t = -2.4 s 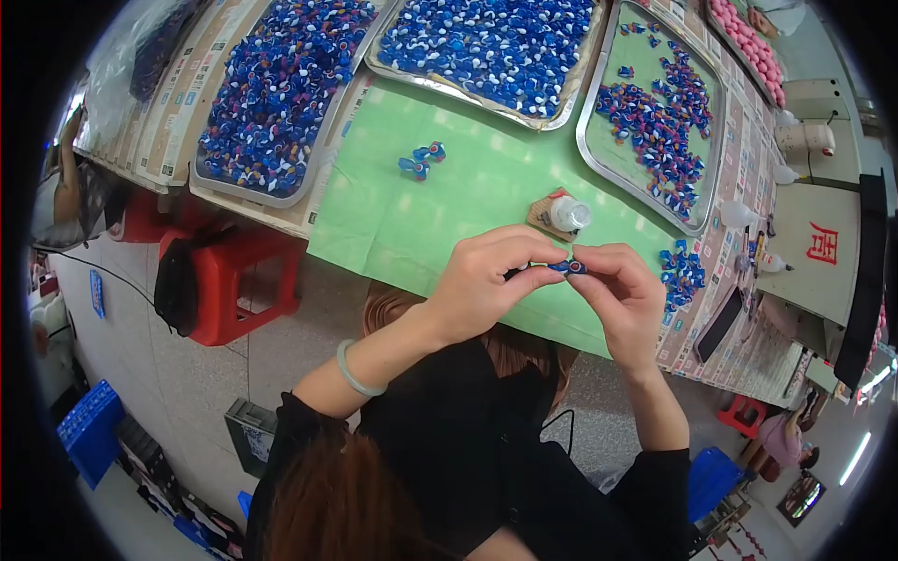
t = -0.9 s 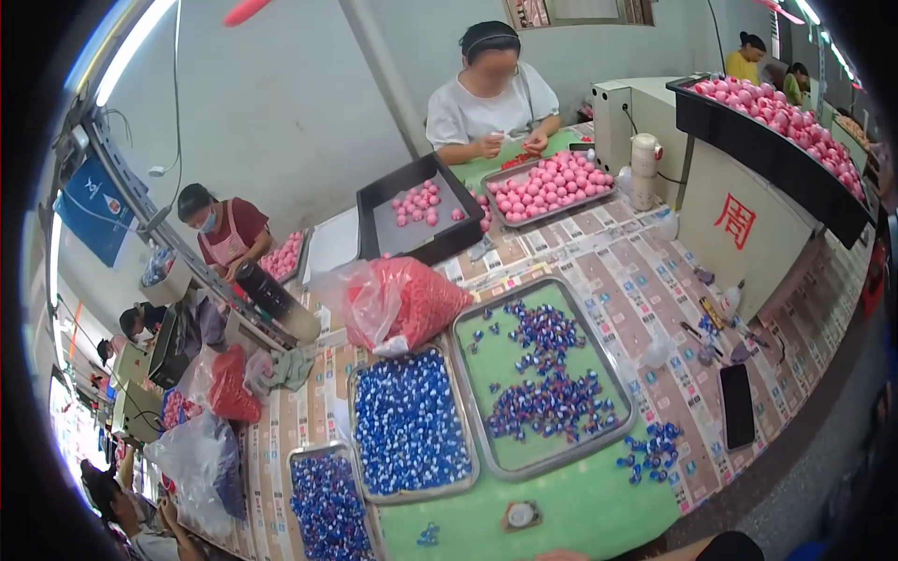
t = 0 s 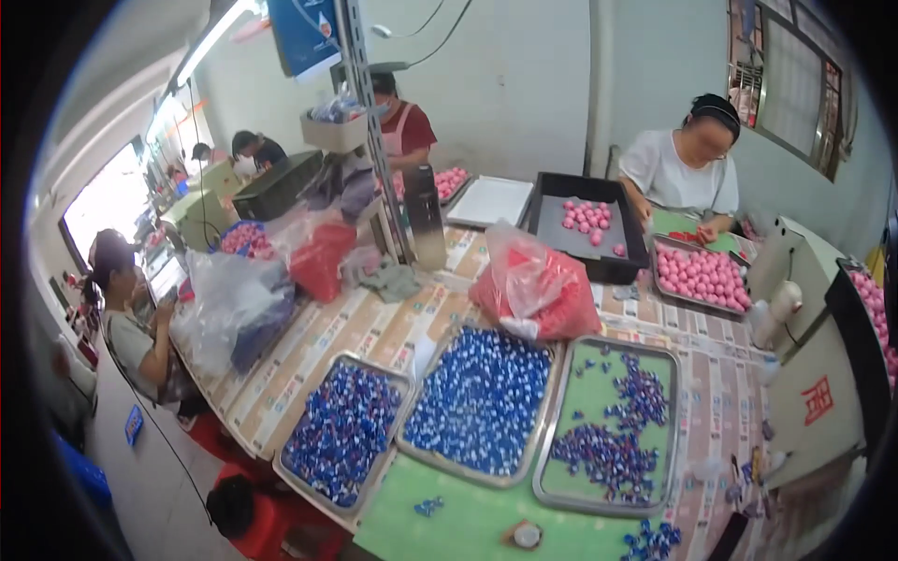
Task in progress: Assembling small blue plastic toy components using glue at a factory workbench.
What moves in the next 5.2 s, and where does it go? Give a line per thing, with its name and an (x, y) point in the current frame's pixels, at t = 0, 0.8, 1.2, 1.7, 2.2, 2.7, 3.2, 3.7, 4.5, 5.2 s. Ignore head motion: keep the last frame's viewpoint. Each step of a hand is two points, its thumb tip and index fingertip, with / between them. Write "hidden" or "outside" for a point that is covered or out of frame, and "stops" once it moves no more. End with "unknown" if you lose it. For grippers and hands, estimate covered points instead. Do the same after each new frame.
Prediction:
assembled blue plastic toy: hidden outside outside outside outside outside outside (513, 559) (499, 559) outside
left hand: outside/(500, 553) outside/(518, 560) outside outside outside outside outside/(511, 560) outside/(513, 554) outside/(496, 555) outside
right hand: (506, 550)/(509, 541) outside/(530, 559) outside outside (815, 268)/(799, 276) (826, 191)/(834, 213) outside (524, 546)/(530, 530) (537, 551)/(545, 536) (522, 547)/(527, 532)

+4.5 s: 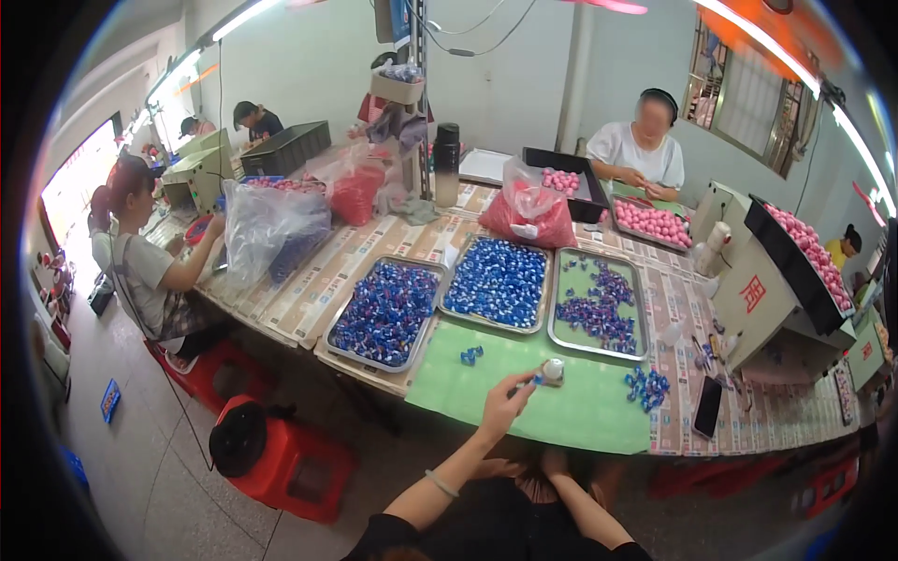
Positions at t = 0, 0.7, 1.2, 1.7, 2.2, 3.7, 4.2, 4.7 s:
assembled blue plastic toy: (539, 379) (489, 405) (478, 397) (497, 371) (495, 375) (521, 429) hidden hidden
left hand: (531, 386)/(535, 378) (480, 410)/(489, 404) (470, 404)/(479, 396) (489, 377)/(497, 371) (487, 380)/(494, 372) (521, 432)/(523, 428) (517, 443)/(520, 443) (522, 443)/(524, 445)
right hand: (545, 439)/(550, 425) (534, 431)/(536, 419) (527, 433)/(529, 422) (506, 445)/(509, 438) (483, 444)/(485, 441) (532, 426)/(534, 427) (523, 438)/(529, 438) (531, 423)/(534, 425)

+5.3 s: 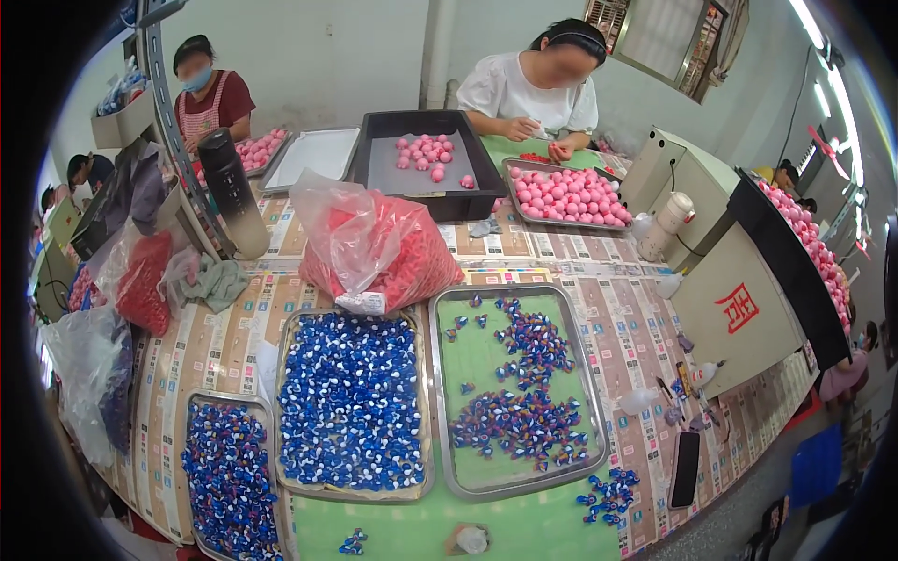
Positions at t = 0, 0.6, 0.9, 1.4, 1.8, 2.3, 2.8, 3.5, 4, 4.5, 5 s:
assembled blue plastic toy: hidden outside outside outside outside outside (365, 553) stops
blue and red plastic toy piece: hidden hidden hidden hidden hidden hidden hidden hidden (524, 533) (489, 532) outside
left hand: outside outside outside outside outside outside outside/(356, 553) (411, 548)/(430, 539) (418, 550)/(445, 550) outside/(449, 555) outside
right hand: outside outside outside/(774, 517) outside outside outside outside (499, 432)/(493, 422) (531, 533)/(520, 520) (497, 535)/(490, 526) outside

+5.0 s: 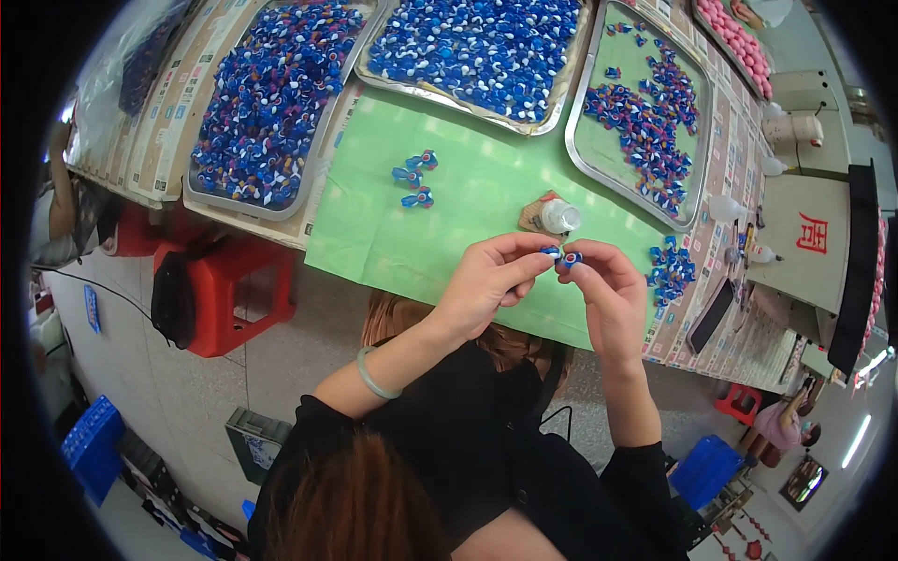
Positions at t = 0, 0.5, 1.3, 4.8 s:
blue and red plastic toy piece: (571, 259) (567, 275) (573, 295) (355, 124)
handful of blue and white plastic pieces: (494, 276) (506, 279) (512, 317) hidden
left hand: (544, 259)/(553, 246) (545, 283)/(551, 264) (553, 284)/(572, 279) unknown
right hand: (578, 268)/(574, 246) (566, 287)/(569, 271) (552, 306)/(602, 267) (599, 135)/(607, 124)

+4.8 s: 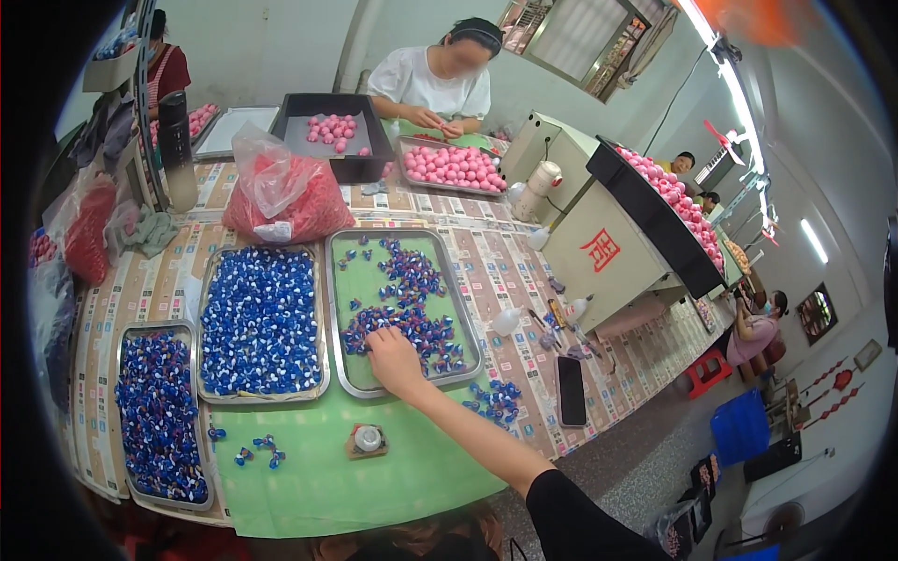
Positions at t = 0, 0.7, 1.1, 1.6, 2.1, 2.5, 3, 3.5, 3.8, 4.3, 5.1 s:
blue and red plastic toy piece: hidden (388, 359) (411, 413) (407, 435) (375, 434) (373, 436) (369, 466) (376, 476) (377, 475) (385, 484) (284, 464)
handful of blue and white plastic pieces: hidden (327, 517) (319, 510) (329, 478) (341, 496) (350, 501) (346, 483) (349, 494) (360, 485) (322, 485) (269, 481)
right hand: (374, 354)/(374, 344) (389, 364)/(386, 352) (406, 417)/(408, 402) (422, 436)/(416, 421) (396, 431)/(386, 419) (395, 434)/(386, 422) (384, 469)/(377, 455) (389, 480)/(381, 467) (381, 488)/(380, 451) (382, 499)/(381, 462) (370, 356)/(369, 340)

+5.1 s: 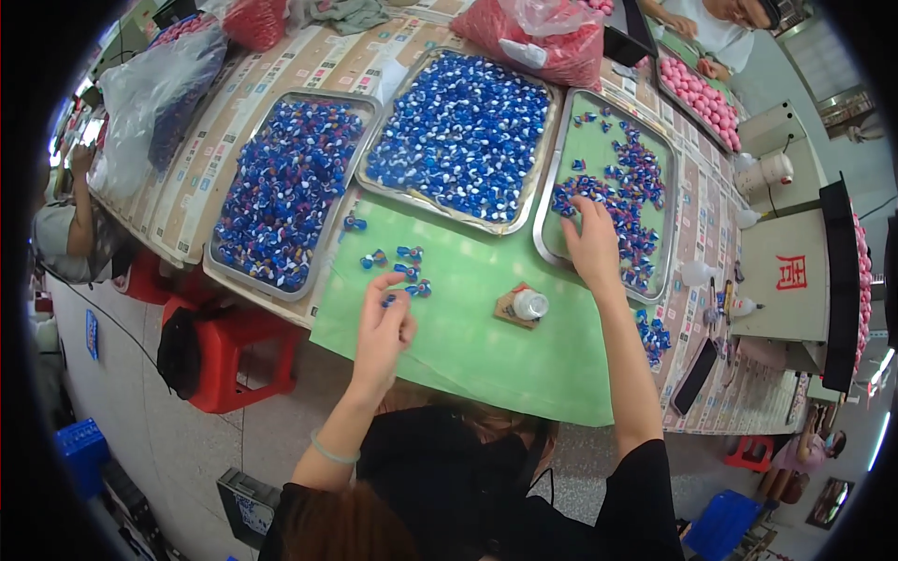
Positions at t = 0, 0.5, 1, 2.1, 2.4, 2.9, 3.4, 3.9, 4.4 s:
blue and red plastic toy piece: hidden (610, 227) (589, 312) (553, 317) (535, 337) (533, 340) (507, 362) (506, 349) (511, 352)
handful of blue and white plastic pieces: (387, 300) (445, 343) (457, 352) hidden hidden hidden hidden hidden hidden
left hand: (404, 299)/(404, 282) (440, 285)/(480, 294) (469, 305)/(494, 307) (503, 333)/(513, 324) (508, 339)/(517, 330) (518, 349)/(523, 338) (495, 367)/(501, 356) (496, 354)/(496, 334) (503, 363)/(510, 343)
right hand: (569, 223)/(577, 206) (616, 231)/(614, 223) (601, 317)/(592, 294) (553, 330)/(552, 313) (538, 347)/(536, 326) (537, 354)/(537, 338) (511, 372)/(512, 361) (513, 360)/(520, 345) (520, 358)/(526, 345)

